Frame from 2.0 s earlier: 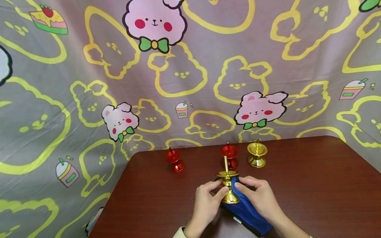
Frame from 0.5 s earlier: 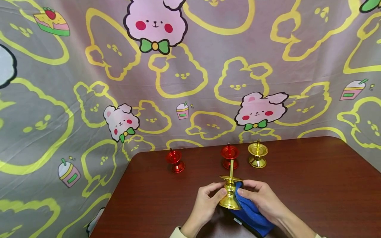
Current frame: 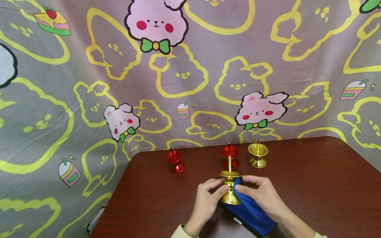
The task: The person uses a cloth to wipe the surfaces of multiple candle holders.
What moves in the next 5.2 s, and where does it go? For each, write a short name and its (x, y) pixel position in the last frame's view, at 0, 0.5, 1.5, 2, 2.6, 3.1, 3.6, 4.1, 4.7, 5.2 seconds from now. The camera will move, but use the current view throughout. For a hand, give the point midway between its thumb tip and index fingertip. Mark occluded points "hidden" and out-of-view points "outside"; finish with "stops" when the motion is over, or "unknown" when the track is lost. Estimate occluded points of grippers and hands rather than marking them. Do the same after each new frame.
gold candle holder: (230, 185) (229, 183) (227, 190) (226, 187) (225, 187) (226, 189) (231, 193) (229, 191) (226, 186) (225, 186)
left hand: (228, 182) (230, 182) (225, 187) (225, 185) (225, 187) (231, 188) (229, 191) (227, 189) stops

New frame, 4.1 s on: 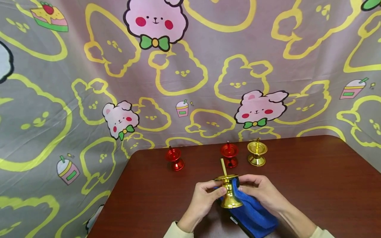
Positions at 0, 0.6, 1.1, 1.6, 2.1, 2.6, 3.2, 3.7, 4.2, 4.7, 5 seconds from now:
gold candle holder: (228, 189) (225, 184) (224, 185) (218, 180) (207, 167) (205, 161) (204, 158) stops
blue cloth with black trim: (253, 212) (249, 211) (248, 213) (247, 211) (242, 207) (245, 206) (248, 205) (249, 204) (252, 201) (256, 201) (256, 201)
left hand: (227, 187) (227, 185) (226, 185) (219, 179) (207, 168) (206, 162) (204, 160) (199, 164) (223, 165) (229, 157) (232, 156)
right hand: (236, 186) (233, 186) (233, 186) (234, 197) (243, 203) (254, 202) (261, 200) (267, 200) (273, 196) (281, 197) (282, 197)

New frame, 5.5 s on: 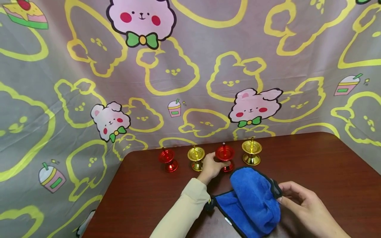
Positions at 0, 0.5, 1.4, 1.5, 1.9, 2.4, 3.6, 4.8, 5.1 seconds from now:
red candle holder: (225, 158) (218, 172) (230, 199) (230, 200) (231, 208) (232, 211) (230, 201) (238, 217) (237, 217)
blue cloth with black trim: (251, 202) (251, 200) (251, 209) (251, 210) (251, 213) (250, 215) (245, 214) (257, 215) (256, 216)
left hand: (228, 160) (222, 174) (235, 201) (234, 201) (237, 208) (239, 210) (236, 199) (241, 215) (239, 216)
right hand: (277, 196) (277, 185) (247, 189) (245, 192) (242, 200) (240, 202) (236, 194) (239, 195) (233, 197)

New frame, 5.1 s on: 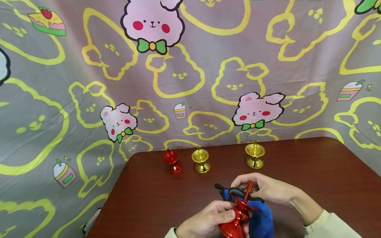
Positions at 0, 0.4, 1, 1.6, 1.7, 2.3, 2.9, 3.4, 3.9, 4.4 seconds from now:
red candle holder: (240, 214) (243, 223) (249, 226) (238, 208) (236, 205) (232, 190) (230, 189) (231, 193) stops
blue cloth with black trim: (258, 214) (255, 214) (249, 211) (258, 215) (257, 215) (254, 213) (251, 213) (252, 213) (250, 212) (249, 207)
left hand: (242, 214) (245, 222) (249, 226) (243, 210) (241, 206) (236, 191) (233, 191) (235, 194) stops
right hand: (237, 195) (233, 202) (238, 207) (236, 194) (237, 192) (242, 176) (243, 177) (240, 176) (237, 171) (240, 167)

